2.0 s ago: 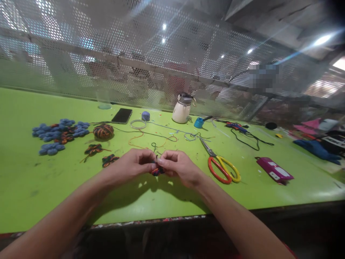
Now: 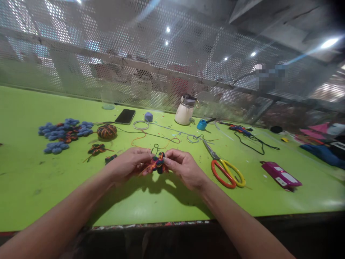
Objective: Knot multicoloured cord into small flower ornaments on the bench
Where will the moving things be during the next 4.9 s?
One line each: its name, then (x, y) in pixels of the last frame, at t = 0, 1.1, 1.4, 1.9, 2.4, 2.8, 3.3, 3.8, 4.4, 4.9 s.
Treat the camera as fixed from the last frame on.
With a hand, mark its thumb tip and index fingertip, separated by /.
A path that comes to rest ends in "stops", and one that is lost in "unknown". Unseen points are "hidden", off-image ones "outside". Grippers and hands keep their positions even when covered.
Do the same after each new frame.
left hand: (157, 156)/(153, 163) (161, 158)/(155, 161) (160, 158)/(155, 162) (161, 159)/(156, 162) (161, 162)/(158, 162) (160, 163)/(159, 162) (160, 163)/(160, 160) (160, 164)/(159, 162) (160, 162)/(160, 160) (158, 160)/(159, 158)
right hand: (164, 160)/(163, 163) (160, 161)/(162, 162) (161, 159)/(158, 160) (160, 161)/(159, 161) (164, 160)/(163, 163) (163, 159)/(161, 156) (163, 158)/(161, 158) (166, 157)/(165, 162) (168, 153)/(165, 153) (162, 165)/(159, 163)

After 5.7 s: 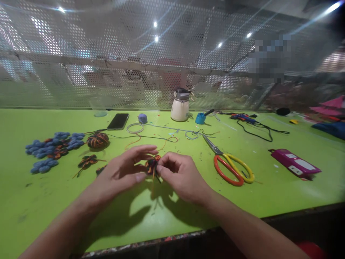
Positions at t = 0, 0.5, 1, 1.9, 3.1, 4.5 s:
left hand: (151, 172)/(157, 149) (149, 167)/(155, 149) (152, 171)/(159, 155) (153, 170)/(159, 163) (154, 168)/(158, 161) (155, 169)/(157, 161)
right hand: (157, 169)/(160, 174) (157, 161)/(155, 164) (154, 167)/(152, 168) (154, 167)/(156, 171) (153, 163)/(158, 169) (159, 163)/(161, 167)

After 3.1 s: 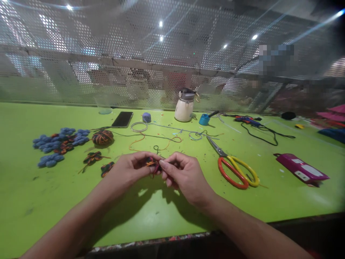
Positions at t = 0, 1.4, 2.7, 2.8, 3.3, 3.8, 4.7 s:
left hand: (160, 167)/(164, 160) (162, 169)/(163, 160) (160, 165)/(154, 151) (161, 165)/(153, 154) (159, 166)/(162, 163) (157, 163)/(160, 158) (147, 159)/(149, 157)
right hand: (160, 162)/(164, 168) (165, 162)/(168, 167) (170, 168)/(164, 167) (173, 160)/(169, 158) (160, 163)/(160, 163) (164, 158)/(161, 163) (171, 169)/(159, 164)

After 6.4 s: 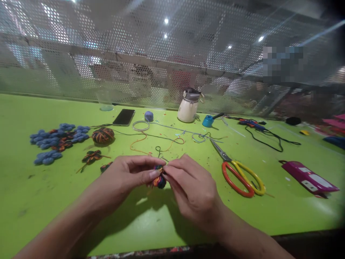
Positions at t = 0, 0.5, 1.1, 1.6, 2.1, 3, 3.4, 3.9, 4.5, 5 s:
multicoloured cord flower: (159, 178) (159, 179) (158, 178) (156, 172) (160, 169) (157, 171) (159, 172) (157, 168) (159, 166) (159, 169)
left hand: (160, 174)/(165, 164) (159, 180)/(164, 170) (157, 176)/(163, 166) (159, 169)/(163, 162) (161, 169)/(168, 159) (158, 172)/(162, 161) (160, 173)/(163, 162) (157, 172)/(159, 154) (160, 177)/(167, 156) (160, 175)/(163, 164)
right hand: (170, 177)/(161, 175) (170, 177)/(165, 183) (168, 176)/(163, 180) (170, 178)/(160, 175) (168, 176)/(163, 170) (167, 176)/(166, 166) (169, 175)/(164, 176) (175, 165)/(173, 165) (164, 169)/(165, 166) (163, 168)/(164, 167)

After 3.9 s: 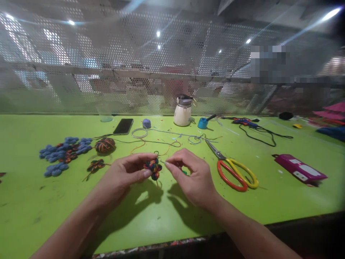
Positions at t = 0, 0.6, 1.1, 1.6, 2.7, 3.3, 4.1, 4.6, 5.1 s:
multicoloured cord flower: (153, 169) (156, 168) (156, 171) (153, 167) (152, 164) (150, 171) (145, 171) (144, 172) (141, 165)
orange and yellow scissors: (230, 168) (230, 168) (230, 168) (230, 168) (230, 168) (230, 168) (230, 168) (230, 168) (225, 162)
left hand: (154, 173)/(155, 157) (157, 177)/(162, 158) (157, 176)/(160, 166) (153, 171)/(152, 162) (151, 164)/(149, 159) (155, 166)/(155, 162) (155, 171)/(153, 168) (151, 167)/(150, 164) (149, 163)/(149, 160)
right hand: (169, 165)/(167, 165) (160, 170)/(161, 168) (159, 169)/(161, 169) (159, 177)/(161, 176) (154, 177)/(154, 179) (159, 169)/(155, 171) (161, 169)/(158, 170) (191, 153)/(189, 153) (229, 173)/(223, 156)

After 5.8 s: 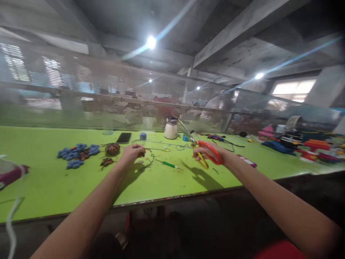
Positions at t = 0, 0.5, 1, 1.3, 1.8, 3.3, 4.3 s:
multicoloured cord flower: (140, 154) (143, 151) (143, 153) (142, 154) hidden hidden (124, 156)
orange and yellow scissors: (202, 147) (174, 167) (169, 165) (170, 165) (194, 160) (203, 164) (203, 164)
long multicoloured cord strand: (154, 149) (154, 149) (154, 149) (154, 149) (154, 149) (170, 137) (168, 140)
right hand: (193, 151)/(193, 152) (163, 153)/(164, 170) (155, 155)/(162, 170) (155, 158)/(164, 171) (189, 160)/(194, 161) (188, 113)/(189, 113) (205, 146)/(201, 142)

